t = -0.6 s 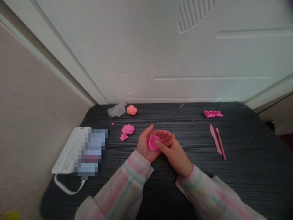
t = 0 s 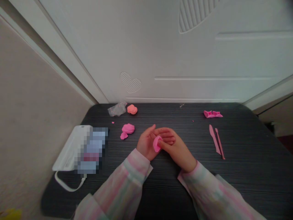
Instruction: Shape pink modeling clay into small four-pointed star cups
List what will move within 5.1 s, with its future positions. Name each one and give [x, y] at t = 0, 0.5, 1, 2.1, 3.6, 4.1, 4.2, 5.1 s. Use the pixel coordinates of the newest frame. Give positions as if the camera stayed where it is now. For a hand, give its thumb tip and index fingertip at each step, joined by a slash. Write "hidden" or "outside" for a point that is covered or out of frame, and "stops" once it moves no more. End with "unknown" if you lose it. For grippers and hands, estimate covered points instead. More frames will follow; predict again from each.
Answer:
left hand: [156, 126]/[169, 130] [157, 126]/[169, 128] [150, 123]/[164, 125] [159, 131]/[167, 131] [152, 126]/[166, 131] [159, 129]/[168, 131] [161, 131]/[169, 133] [157, 130]/[163, 129]
right hand: [158, 140]/[160, 131] [164, 137]/[162, 136] [161, 139]/[169, 128] [155, 142]/[154, 137] [152, 145]/[150, 138] [157, 141]/[164, 126] [159, 140]/[165, 125] [153, 139]/[154, 135]

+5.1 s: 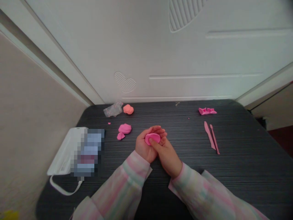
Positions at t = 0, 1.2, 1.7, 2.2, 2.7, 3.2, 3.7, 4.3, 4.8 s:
flattened pink clay piece: [152, 139] [160, 135] [157, 136] [159, 136] [159, 138] stops
left hand: [153, 129]/[158, 128] [160, 133]/[160, 131] [157, 132]/[157, 130] [158, 132]/[158, 132] [158, 134]/[158, 134] stops
right hand: [150, 138]/[151, 135] [161, 132]/[161, 130] [160, 134]/[160, 133] [161, 132]/[161, 133] [161, 134]/[159, 132] [162, 134]/[159, 133] [161, 133]/[160, 134] [161, 133]/[159, 133] [160, 135]/[157, 133]

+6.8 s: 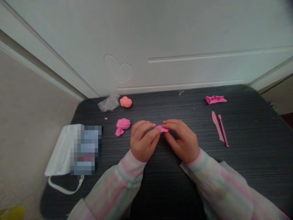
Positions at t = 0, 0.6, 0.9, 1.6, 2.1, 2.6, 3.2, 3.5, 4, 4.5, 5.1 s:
flattened pink clay piece: [162, 129] [165, 130] [165, 131] [166, 128] [177, 119] [176, 120] [176, 119] [176, 120] [176, 121] [173, 122] [163, 129]
left hand: [157, 131]/[160, 132] [158, 129]/[160, 128] [158, 130]/[160, 131] [157, 128]/[160, 128] [158, 128]/[157, 130] [102, 114]/[103, 115] [106, 119]/[106, 121] [108, 120]/[105, 122] [106, 116]/[104, 120] [172, 124]/[166, 116] [161, 126]/[160, 123]
right hand: [167, 132]/[162, 128] [165, 131]/[160, 129] [163, 132]/[158, 129] [162, 130]/[160, 127] [169, 120]/[168, 119] [170, 120]/[169, 119] [170, 120]/[170, 119] [170, 120]/[169, 118] [172, 119]/[170, 118] [171, 121]/[171, 119] [165, 126]/[163, 125]

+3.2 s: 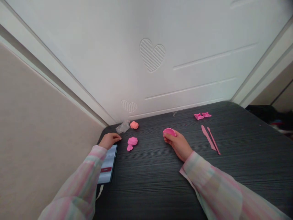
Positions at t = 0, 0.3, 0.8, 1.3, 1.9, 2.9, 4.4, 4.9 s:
flattened pink clay piece: [169, 133] [169, 134] [168, 134] [167, 135] [161, 142] stops
left hand: [122, 139]/[121, 140] [123, 139]/[121, 141] [122, 136]/[120, 139] [166, 136]/[163, 132] [160, 139]/[159, 137] stops
right hand: [164, 134]/[165, 133] [164, 134]/[165, 133] [165, 133]/[165, 132] [164, 134]/[165, 134] [162, 139]/[160, 138] [162, 140]/[160, 140] stops

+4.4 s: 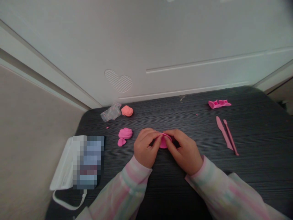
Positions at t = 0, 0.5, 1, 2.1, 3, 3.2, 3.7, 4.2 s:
flattened pink clay piece: [164, 141] [165, 140] [163, 134] [165, 138] [164, 137] [165, 138] [165, 139] [165, 141]

